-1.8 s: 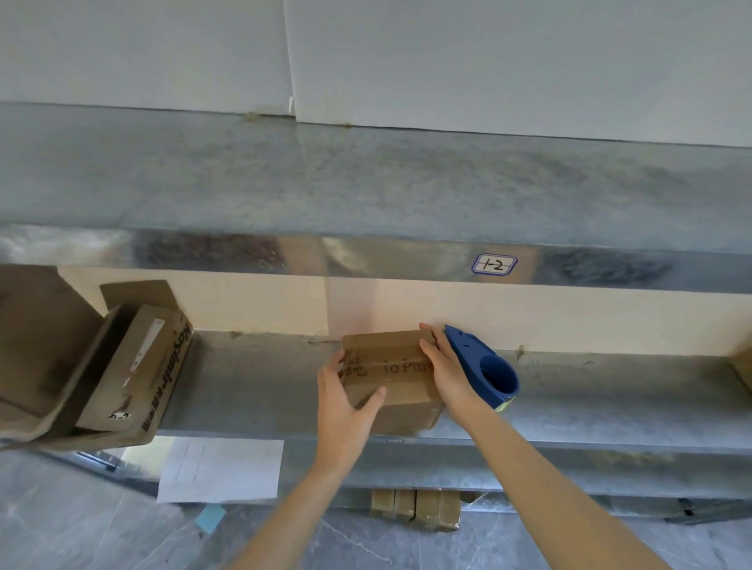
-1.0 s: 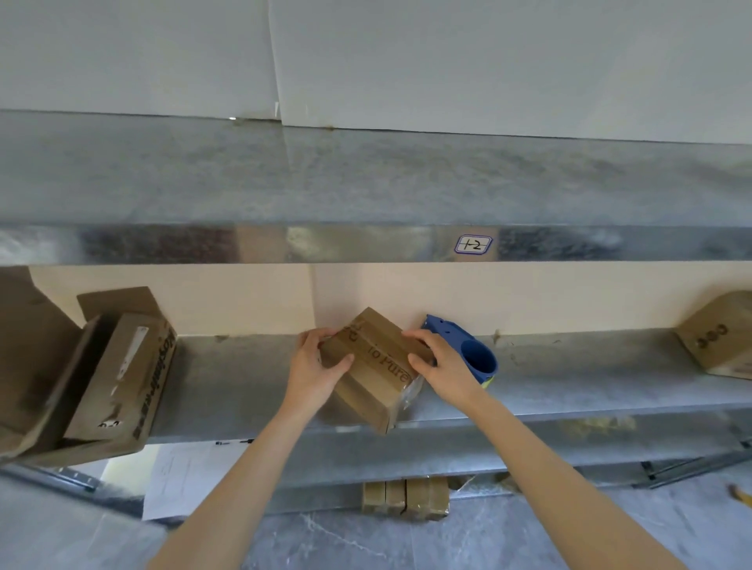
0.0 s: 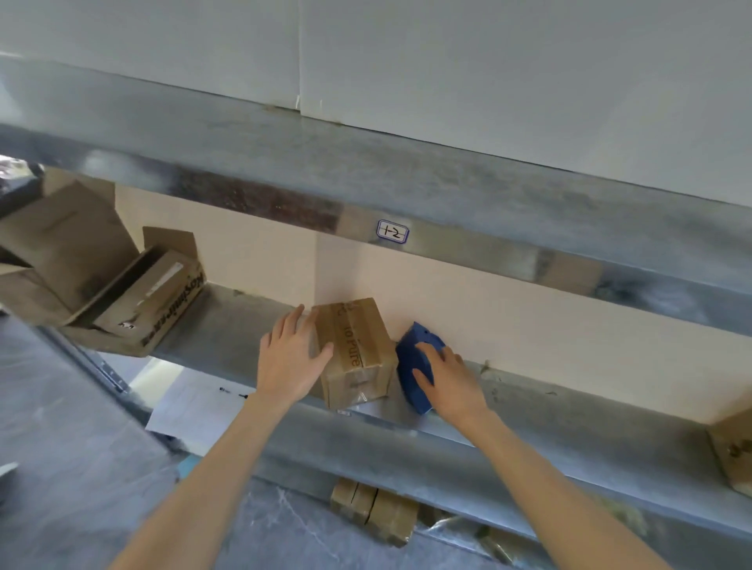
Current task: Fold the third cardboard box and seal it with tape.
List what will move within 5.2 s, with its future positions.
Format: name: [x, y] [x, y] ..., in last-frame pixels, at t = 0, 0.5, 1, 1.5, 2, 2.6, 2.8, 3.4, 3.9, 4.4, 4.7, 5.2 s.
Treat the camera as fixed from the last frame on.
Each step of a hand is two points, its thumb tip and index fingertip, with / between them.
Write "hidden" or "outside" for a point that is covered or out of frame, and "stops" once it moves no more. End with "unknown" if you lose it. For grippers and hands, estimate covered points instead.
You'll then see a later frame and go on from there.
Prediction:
blue tape dispenser: [419, 365] [428, 365] [428, 364] [447, 353] [400, 358] [389, 379] [387, 378] [382, 378] [395, 384] [423, 399] [420, 403] [417, 402]
left hand: [331, 341]/[313, 307] [332, 352]/[314, 312] [314, 359]/[301, 320] [323, 358]/[321, 328] [340, 333]/[350, 306] [333, 353]/[361, 347] [335, 353]/[367, 343] [325, 360]/[350, 354] [334, 348]/[343, 336] [313, 364]/[319, 349] [312, 377]/[323, 353] [313, 376]/[326, 354]
right hand: [417, 368]/[420, 344] [412, 384]/[410, 342] [420, 380]/[417, 331] [428, 353]/[430, 321] [394, 369]/[382, 324] [382, 395]/[364, 352] [379, 394]/[361, 353] [380, 396]/[361, 350] [391, 394]/[366, 358] [417, 412]/[393, 374] [412, 411]/[388, 376] [409, 412]/[386, 377]

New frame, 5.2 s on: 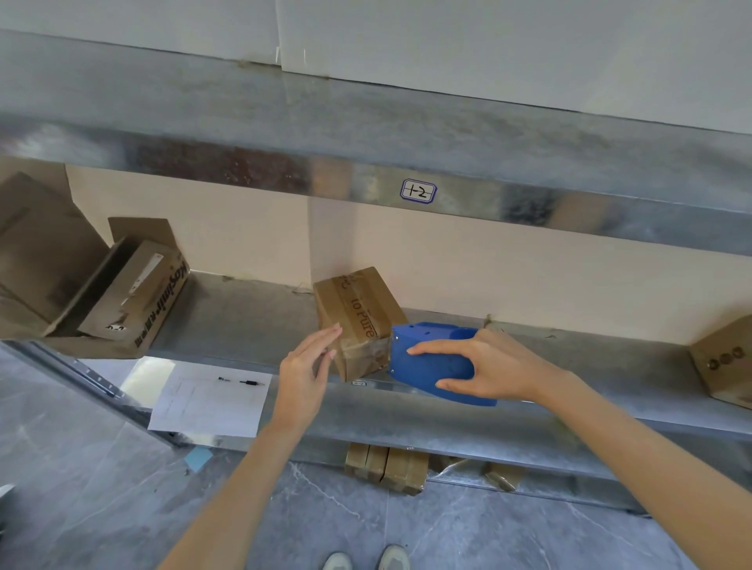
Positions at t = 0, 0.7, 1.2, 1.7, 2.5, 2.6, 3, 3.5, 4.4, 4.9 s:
small taped cardboard box: [361, 322] [359, 321] [358, 319] [360, 320] [342, 317] [342, 316] [344, 315] [348, 315] [345, 319] [344, 320]
blue tape dispenser: [442, 362] [440, 362] [438, 363] [440, 362] [401, 356] [403, 353] [419, 344] [463, 341] [464, 356] [458, 354]
left hand: [328, 352]/[339, 327] [330, 339]/[335, 325] [336, 356]/[337, 331] [343, 368]/[341, 333] [332, 361]/[324, 308] stops
right hand: [435, 372]/[408, 342] [433, 372]/[406, 340] [431, 374]/[405, 342] [432, 373]/[406, 341] [392, 372]/[364, 342] [397, 369]/[368, 340] [421, 363]/[392, 336] [461, 357]/[430, 331] [456, 367]/[427, 339] [450, 366]/[424, 338]

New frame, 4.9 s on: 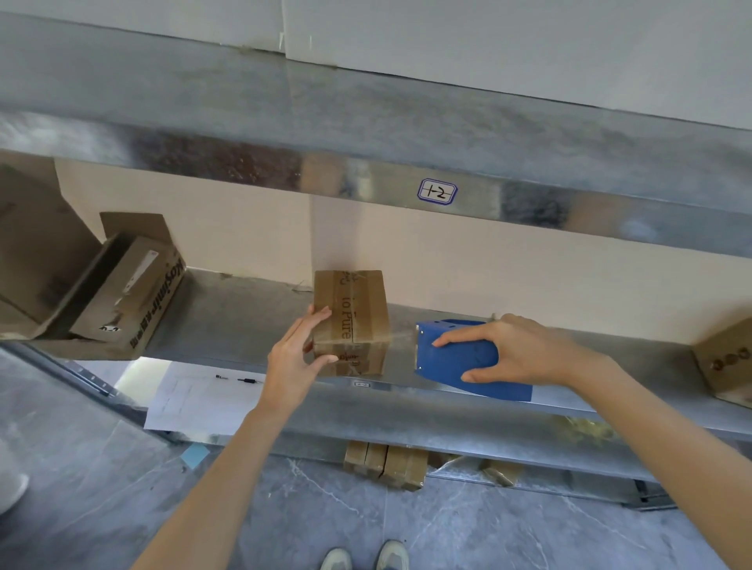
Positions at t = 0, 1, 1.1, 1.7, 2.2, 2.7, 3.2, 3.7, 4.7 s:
blue tape dispenser: [469, 358] [432, 332] [430, 327] [428, 324] [423, 325] [442, 320] stops
left hand: [338, 359]/[329, 311] [341, 355]/[331, 311] [341, 354]/[332, 309] [341, 353]/[331, 308] [345, 356]/[330, 303] [336, 345]/[329, 307] [353, 337]/[330, 308] [343, 342]/[330, 305] [318, 331]/[328, 309]
right hand: [459, 370]/[432, 341] [405, 338]/[396, 304] [408, 333]/[404, 299] [418, 340]/[420, 287] [402, 337]/[406, 292] [375, 339]/[374, 309] [360, 338]/[375, 312] [375, 338]/[374, 309] [385, 321]/[375, 308]

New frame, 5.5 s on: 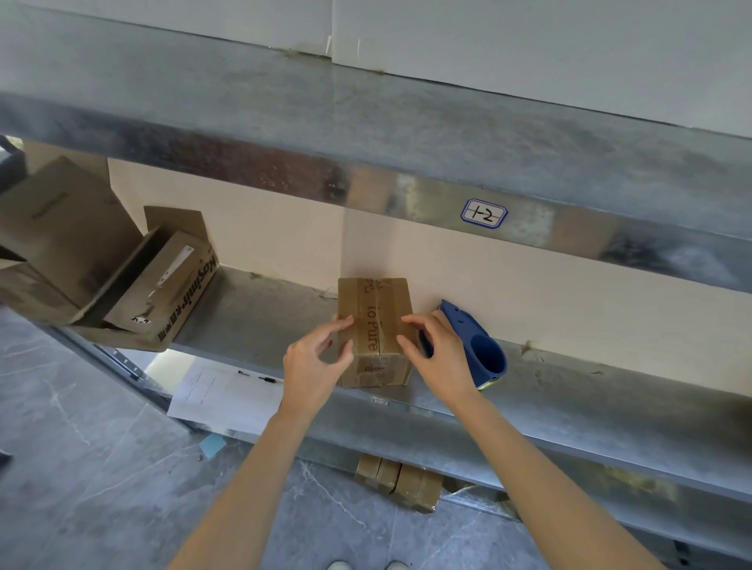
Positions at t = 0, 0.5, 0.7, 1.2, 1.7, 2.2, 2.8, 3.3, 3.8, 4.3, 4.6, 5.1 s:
small taped cardboard box: [375, 330] [376, 329] [375, 330] [376, 331] [373, 336] [358, 337] [355, 346] [352, 343] [360, 338] [361, 341] stops
blue tape dispenser: [472, 344] [472, 344] [472, 344] [472, 344] [472, 344] [472, 344] [472, 344] [472, 344] [472, 344] [472, 344] [452, 347] [457, 346]
left hand: [350, 345]/[353, 321] [371, 354]/[351, 319] [364, 358]/[353, 321] [362, 366]/[351, 321] [351, 362]/[348, 319] [358, 365]/[328, 323] [323, 357]/[317, 322] [344, 338]/[322, 305] [355, 358]/[334, 315] [352, 366]/[336, 321] [341, 351]/[323, 310] [337, 357]/[320, 320]
right hand: [400, 338]/[401, 322] [387, 355]/[395, 324] [395, 358]/[396, 325] [392, 362]/[395, 326] [393, 373]/[392, 334] [365, 378]/[364, 338] [387, 370]/[385, 325] [370, 379]/[368, 344] [367, 371]/[374, 326] [387, 358]/[396, 312] [453, 352]/[458, 318] [449, 366]/[445, 316]

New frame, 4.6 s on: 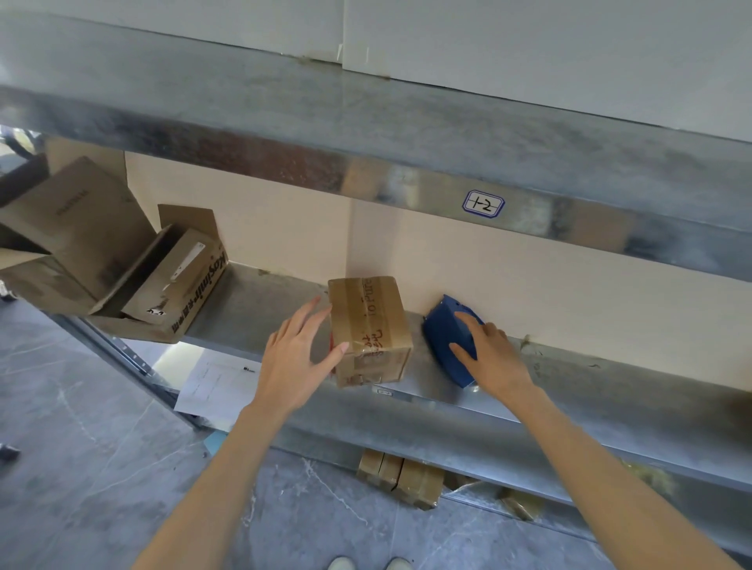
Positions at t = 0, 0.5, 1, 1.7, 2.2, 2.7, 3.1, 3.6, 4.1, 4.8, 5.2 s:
blue tape dispenser: [454, 340] [458, 339] [467, 335] [443, 338] [413, 365] [410, 365] [437, 371] [453, 374] stops
left hand: [348, 340]/[331, 302] [344, 346]/[327, 312] [342, 347]/[330, 315] [359, 319]/[364, 293] [343, 336]/[376, 316] [343, 334]/[357, 333] [327, 341]/[326, 344] [321, 351]/[327, 324] [330, 355]/[339, 328] [335, 343]/[339, 338] [342, 357]/[340, 336]
right hand: [454, 344]/[459, 312] [450, 358]/[446, 310] [450, 344]/[444, 303] [434, 338]/[421, 300] [409, 379]/[384, 335] [409, 374]/[383, 337] [433, 378]/[405, 342] [448, 379]/[420, 344] [445, 378]/[418, 340] [446, 375]/[422, 338] [445, 374]/[422, 335]

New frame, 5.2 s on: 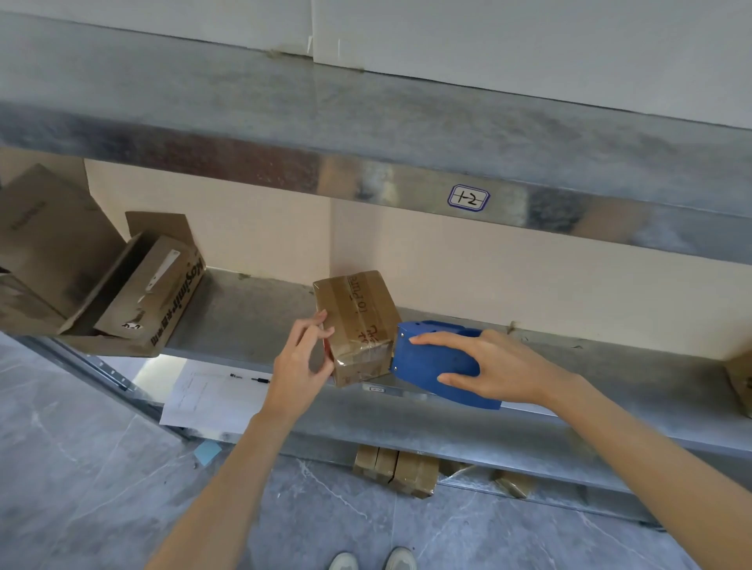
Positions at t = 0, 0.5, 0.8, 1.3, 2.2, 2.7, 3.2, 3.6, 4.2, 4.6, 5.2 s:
blue tape dispenser: [447, 363] [448, 363] [450, 362] [421, 366] [456, 360] [446, 361] [441, 353] [443, 365] [463, 375] [447, 356] [445, 356]
left hand: [332, 358]/[329, 337] [330, 348]/[330, 338] [346, 352]/[339, 326] [327, 364]/[329, 321] [335, 361]/[331, 313] [336, 363]/[331, 313] [338, 362]/[330, 315] [339, 364]/[331, 317] [338, 364]/[330, 315] [341, 363]/[331, 317] [347, 366]/[339, 319]
right hand: [437, 368]/[413, 332] [439, 367]/[414, 332] [442, 366]/[415, 329] [415, 385]/[387, 340] [456, 375]/[429, 334] [440, 370]/[413, 332] [423, 360]/[395, 321] [421, 368]/[398, 323] [459, 383]/[428, 344] [433, 362]/[407, 323] [420, 364]/[405, 320]

